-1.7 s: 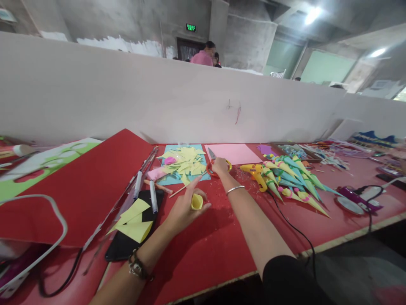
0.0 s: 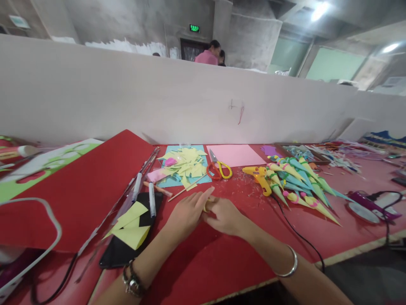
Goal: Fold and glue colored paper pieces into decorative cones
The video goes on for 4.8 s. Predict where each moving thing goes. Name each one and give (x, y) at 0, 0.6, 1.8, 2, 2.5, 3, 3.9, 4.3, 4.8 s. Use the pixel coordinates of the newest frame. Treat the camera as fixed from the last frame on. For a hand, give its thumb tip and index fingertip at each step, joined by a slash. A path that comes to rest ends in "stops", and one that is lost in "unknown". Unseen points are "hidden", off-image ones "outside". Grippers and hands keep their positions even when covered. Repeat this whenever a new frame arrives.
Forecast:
yellow paper cone: (206, 206) (208, 207) (209, 202) (210, 202) (211, 197) (206, 201) stops
left hand: (199, 208)/(214, 192) (193, 216)/(211, 194) (202, 208)/(201, 196) (202, 209)/(202, 199) (197, 191)/(200, 196) (189, 189)/(196, 188) (189, 189)/(193, 190) (189, 188)/(196, 190) (200, 195)/(205, 197)
right hand: (202, 215)/(201, 214) (202, 224)/(195, 217) (205, 210)/(200, 206) (206, 207)/(202, 205) (209, 208)/(202, 198) (205, 216)/(198, 199) (204, 217)/(197, 200) (202, 221)/(196, 201) (202, 219)/(194, 196)

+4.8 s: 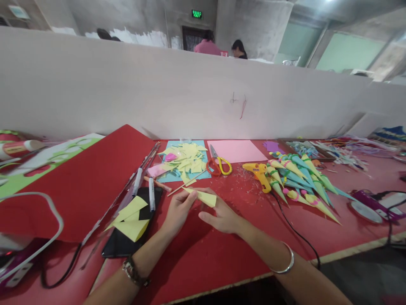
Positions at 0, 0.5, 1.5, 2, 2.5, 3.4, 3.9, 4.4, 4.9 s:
yellow paper cone: (204, 197) (203, 198) (163, 192) (132, 206) (130, 208) (125, 212) stops
left hand: (197, 192)/(202, 194) (203, 197)/(204, 201) (171, 188)/(172, 182) (134, 207)/(130, 205) unknown
right hand: (198, 216)/(191, 193) (197, 219)/(190, 195) (200, 218)/(191, 196) (200, 218)/(191, 204) (201, 211)/(194, 212) (205, 207)/(201, 211) (204, 200)/(201, 203) (206, 197)/(206, 201) (205, 187)/(201, 193)

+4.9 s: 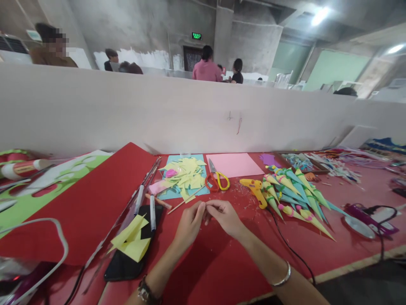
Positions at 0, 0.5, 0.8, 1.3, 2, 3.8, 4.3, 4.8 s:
red and yellow handled scissors: (216, 176) (216, 176) (216, 176) (216, 176) (216, 176) (213, 171) (213, 167) (212, 166)
left hand: (205, 204)/(204, 221) (198, 201)/(200, 216) (201, 204)/(202, 216) (207, 203)/(206, 217) (211, 201)/(214, 210) (217, 181)/(215, 178) stops
right hand: (205, 207)/(201, 213) (198, 206)/(196, 211) (202, 208)/(199, 211) (207, 208)/(208, 212) (219, 201)/(218, 210) unknown

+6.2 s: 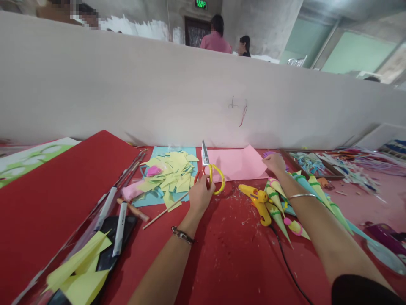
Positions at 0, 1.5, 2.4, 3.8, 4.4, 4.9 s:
red and yellow handled scissors: (208, 167) (210, 171) (213, 178) stops
pink paper sheet: (236, 164) (270, 116) (238, 298) outside outside outside
left hand: (212, 183)/(209, 178) (212, 184)/(210, 176) (181, 271)/(185, 247) outside outside outside
right hand: (264, 160)/(264, 160) (311, 111)/(305, 110) (324, 253)/(315, 245) (283, 290)/(294, 262) (284, 292)/(293, 266) (298, 300)/(296, 278)

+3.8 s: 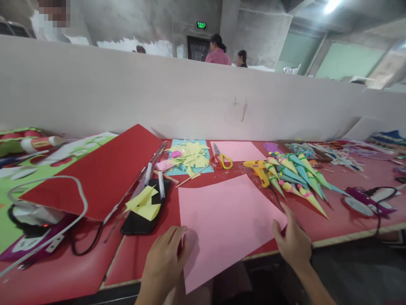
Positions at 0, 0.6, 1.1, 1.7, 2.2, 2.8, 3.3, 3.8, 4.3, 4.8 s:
pink paper sheet: (227, 222) (230, 221) (228, 219) (228, 217) (231, 217) (234, 215) (215, 223) (205, 214) (211, 216) (216, 220)
left hand: (186, 238)/(189, 233) (187, 239)/(188, 235) (188, 237)/(191, 231) (190, 233)/(193, 228) (189, 233)/(192, 225) (190, 225)/(197, 215) (197, 209)/(196, 193) unknown
right hand: (277, 220)/(285, 204) (278, 221)/(285, 208) (288, 224)/(287, 215) (286, 222)/(284, 213) (285, 222)/(283, 213) (283, 214)/(295, 201) (253, 232)/(245, 224) (201, 260)/(194, 258) (229, 221)/(235, 193) (229, 219)/(228, 211)

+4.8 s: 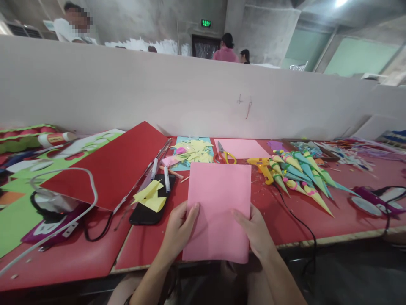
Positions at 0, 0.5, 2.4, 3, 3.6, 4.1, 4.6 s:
pink paper sheet: (218, 212) (219, 213) (200, 203) (196, 237) (205, 244) (201, 254) (203, 253)
left hand: (198, 205)/(193, 219) (196, 205)/(192, 220) (176, 194)/(165, 213) (180, 204)/(162, 221) (203, 214)/(191, 233) (217, 203)/(205, 222) (217, 202)/(208, 217)

